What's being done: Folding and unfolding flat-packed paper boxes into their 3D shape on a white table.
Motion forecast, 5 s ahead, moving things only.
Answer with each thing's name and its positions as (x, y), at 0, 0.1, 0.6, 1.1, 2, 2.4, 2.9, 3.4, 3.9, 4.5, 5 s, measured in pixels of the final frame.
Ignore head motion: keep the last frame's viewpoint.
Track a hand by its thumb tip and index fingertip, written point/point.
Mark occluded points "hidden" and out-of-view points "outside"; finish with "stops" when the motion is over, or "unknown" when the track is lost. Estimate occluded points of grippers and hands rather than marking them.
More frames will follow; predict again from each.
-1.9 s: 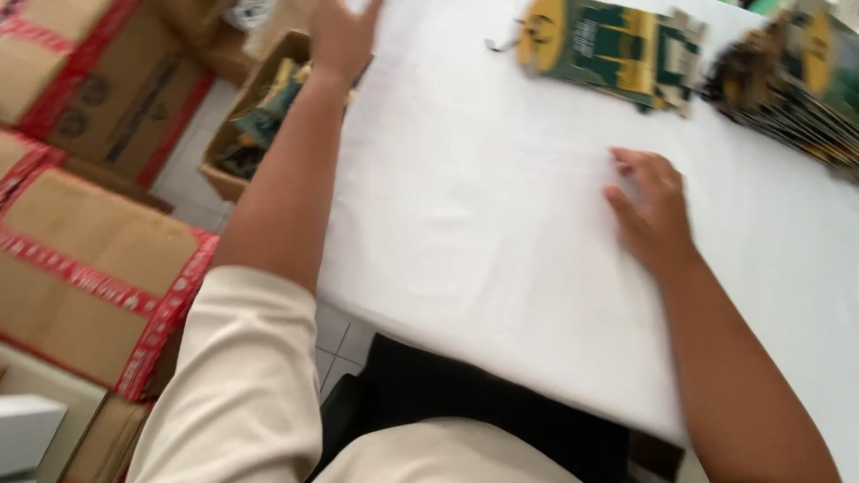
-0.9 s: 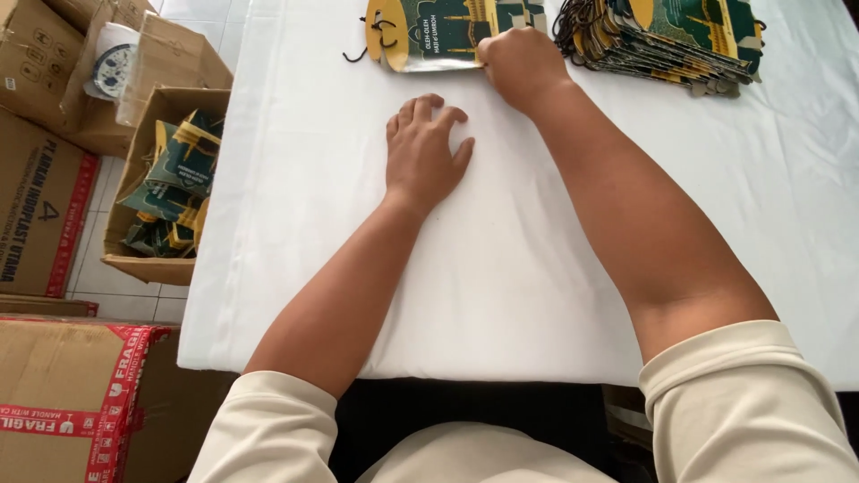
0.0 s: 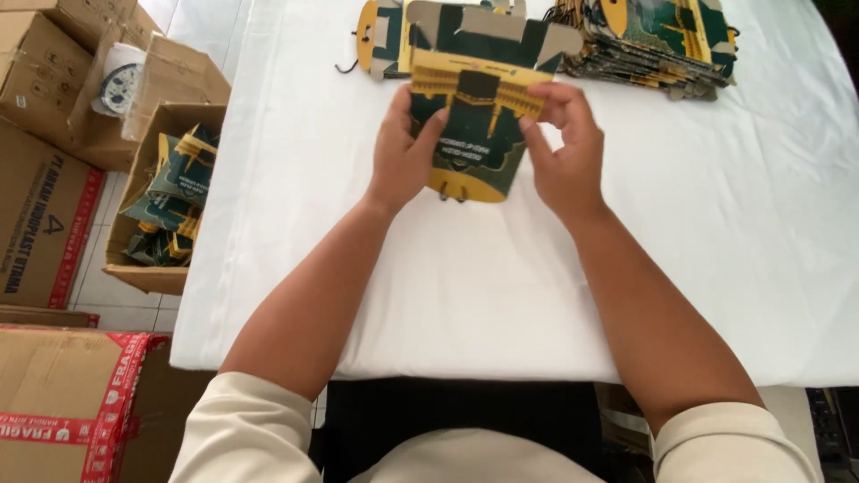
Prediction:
green and yellow paper gift box: (476, 107) (472, 94) (494, 117) (493, 118) (490, 118) (497, 119) (498, 116) (490, 127) (489, 127) (494, 109) (504, 118)
left hand: (445, 108)/(439, 92) (441, 105)/(433, 87) (459, 128)/(450, 110) (457, 128)/(454, 118) (499, 146)/(460, 78) (501, 149)/(471, 93) (495, 156)/(487, 121) (451, 136)/(468, 123) (438, 120)/(454, 107) (487, 162)/(503, 118) (477, 154)/(481, 130)
right hand: (525, 116)/(533, 97) (520, 122)/(530, 94) (528, 126)/(537, 91) (511, 127)/(531, 127) (495, 156)/(508, 161) (510, 139)/(521, 127) (509, 129)/(479, 119) (517, 125)/(496, 122) (543, 124)/(523, 106) (495, 165)/(510, 136) (503, 161)/(520, 121)

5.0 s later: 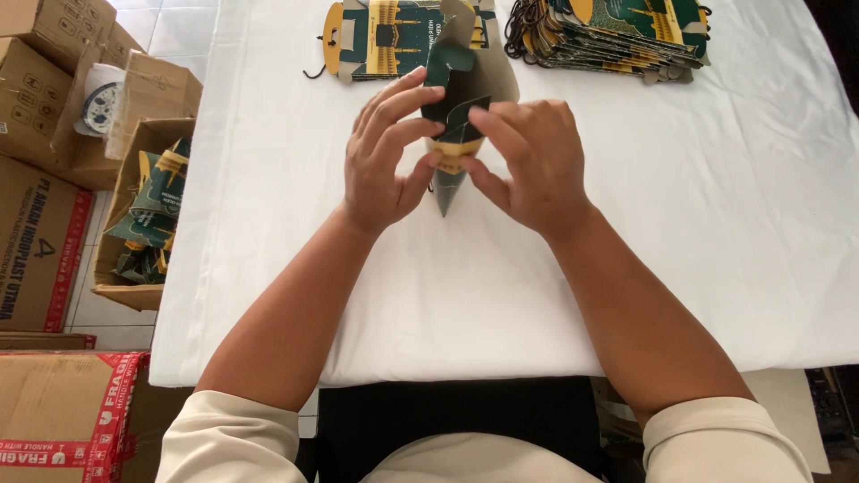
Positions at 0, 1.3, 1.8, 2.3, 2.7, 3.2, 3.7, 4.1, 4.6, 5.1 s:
green and yellow paper gift box: (460, 114) (455, 105) (467, 96) (456, 105) (451, 106) (446, 106) (443, 102) (457, 104) (469, 135) (469, 135)
left hand: (435, 153)/(438, 127) (445, 157)/(416, 99) (440, 140)/(432, 98) (479, 158)/(469, 127) (473, 158)/(443, 123) (461, 163)/(438, 150) (468, 155)/(421, 128) (430, 137)/(410, 116) (463, 160)/(417, 150) (458, 167)/(413, 160)
right hand: (464, 158)/(476, 117) (444, 167)/(479, 116) (517, 96)/(512, 57) (480, 152)/(469, 136) (470, 148)/(495, 123) (468, 150)/(451, 143) (466, 194)/(440, 127) (512, 118)/(496, 87) (465, 135)/(465, 130) (470, 150)/(481, 151)

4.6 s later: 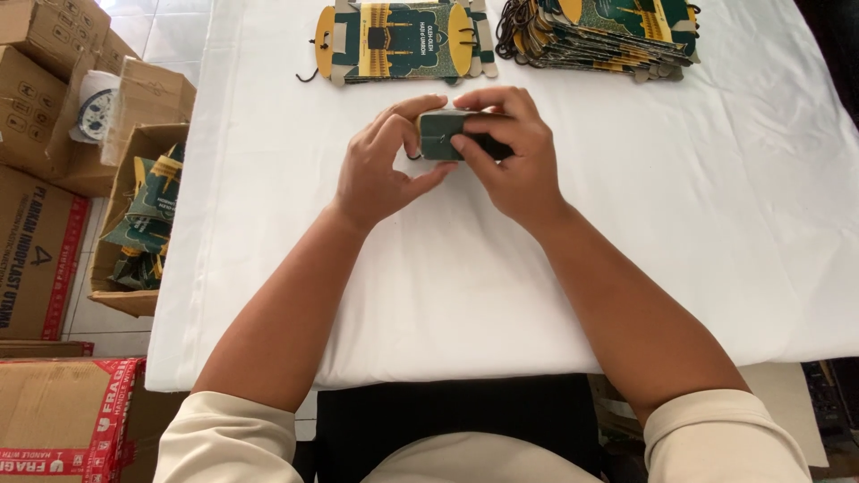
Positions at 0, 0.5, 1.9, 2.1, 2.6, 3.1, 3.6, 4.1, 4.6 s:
green and yellow paper gift box: (459, 136) (460, 136) (440, 123) (436, 127) (440, 132) (438, 131) (435, 131) (421, 123) (422, 120)
left hand: (454, 160)/(409, 151) (450, 167)/(405, 161) (419, 141)/(426, 99) (442, 146)/(438, 121) (448, 152)/(452, 126) (446, 147)/(445, 139) (439, 149)/(437, 144) (428, 132)/(427, 129) (431, 135)/(428, 124)
right hand: (455, 135)/(455, 130) (460, 150)/(471, 151) (475, 135)/(458, 101) (464, 140)/(452, 117) (458, 136)/(457, 121) (456, 135)/(450, 117) (450, 140)/(449, 121) (443, 144)/(442, 119) (454, 140)/(452, 115)

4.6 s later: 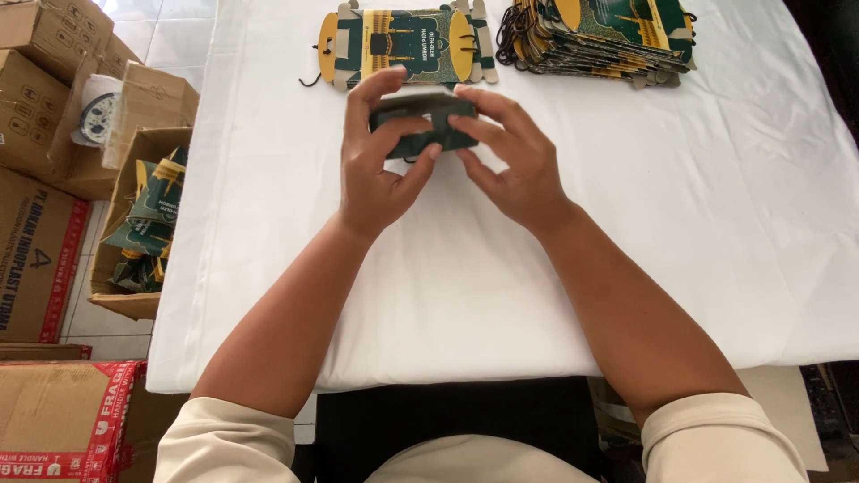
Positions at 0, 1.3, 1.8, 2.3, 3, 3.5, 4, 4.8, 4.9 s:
green and yellow paper gift box: (424, 123) (434, 112) (463, 153) (461, 152) (464, 151) (440, 115) (452, 135) stops
left hand: (433, 139)/(430, 128) (437, 169)/(403, 103) (467, 204)/(451, 159) (463, 207)/(440, 161) (465, 198)/(440, 159) (461, 171)/(378, 74) (436, 168)/(420, 107) (431, 161)/(418, 116) (448, 158)/(420, 117)
right hand: (455, 144)/(453, 119) (447, 181)/(450, 118) (485, 151)/(482, 101) (486, 135)/(468, 122) (469, 143)/(471, 117) (459, 152)/(491, 80) (467, 158)/(483, 90) (464, 156)/(476, 113) (468, 154)/(477, 111)

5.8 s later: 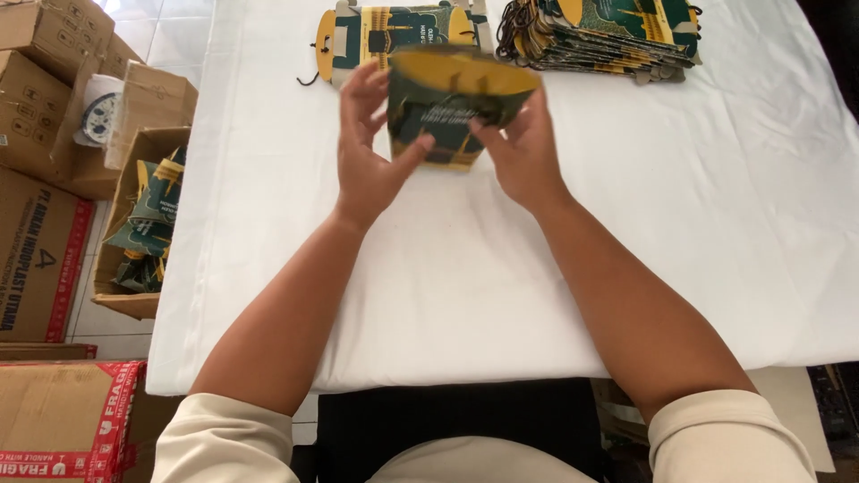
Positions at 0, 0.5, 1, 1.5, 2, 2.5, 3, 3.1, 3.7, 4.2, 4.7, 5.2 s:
green and yellow paper gift box: (451, 110) (446, 122) (443, 124) (432, 118) (427, 111) (434, 115) (439, 121) (439, 123) (440, 124) (442, 137) stops
left hand: (429, 136)/(376, 67) (460, 173)/(406, 92) (455, 161)/(411, 95) (451, 158)/(395, 91) (446, 153)/(387, 94) (433, 138)/(411, 85) (424, 134)/(422, 120) (424, 133)/(413, 120) (425, 131)/(395, 111) (409, 122)/(402, 116) (406, 118)/(400, 116) (432, 119)/(433, 99)
right hand: (469, 127)/(497, 81) (479, 147)/(536, 39) (467, 129)/(472, 123) (517, 1)/(521, 2) (457, 59)/(442, 17) (466, 113)/(462, 76) (463, 125)/(443, 114) (464, 124)/(446, 110) (465, 121)/(483, 89) (478, 121)/(485, 108) (477, 120)/(484, 118) (468, 117)/(435, 87)

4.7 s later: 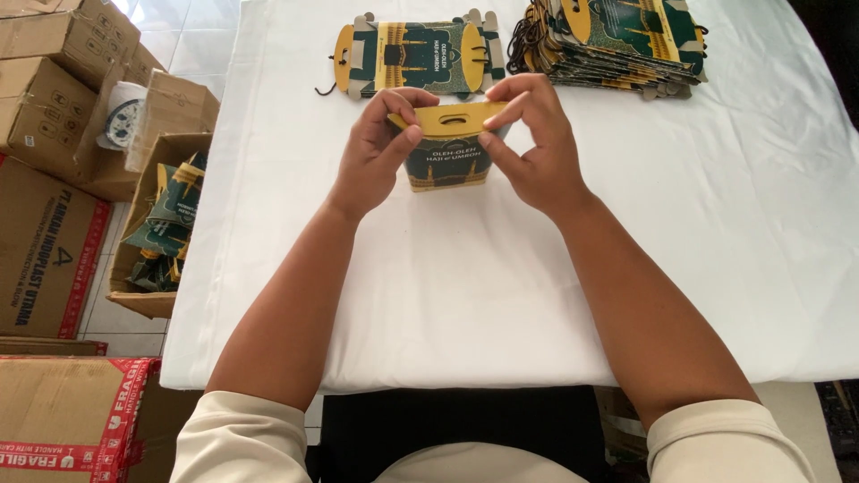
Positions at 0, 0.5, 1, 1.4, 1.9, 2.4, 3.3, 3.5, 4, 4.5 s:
green and yellow paper gift box: (450, 146) (447, 145) (449, 143) (446, 136) (283, 102) (123, 177) (197, 140) stops
green and yellow paper gift box: (417, 56) (417, 56) (417, 56) (417, 56) (417, 56) (417, 56) (417, 56) (417, 56) (420, 66) (403, 84)
left hand: (417, 127)/(411, 125) (442, 128)/(443, 109) (439, 127)/(432, 114) (437, 152)/(398, 83) (232, 114)/(244, 106) (118, 206)/(108, 206) (309, 98)/(288, 77) (416, 144)/(406, 126) (412, 151)/(402, 133) (399, 122)/(395, 106)
right hand: (485, 130)/(492, 129) (476, 127)/(445, 98) (473, 127)/(481, 107) (473, 130)/(482, 107) (428, 194)/(429, 125) (427, 201)/(424, 167) (424, 196)/(423, 171) (437, 173)/(441, 149) (432, 100)/(425, 59) (433, 93)/(433, 95)

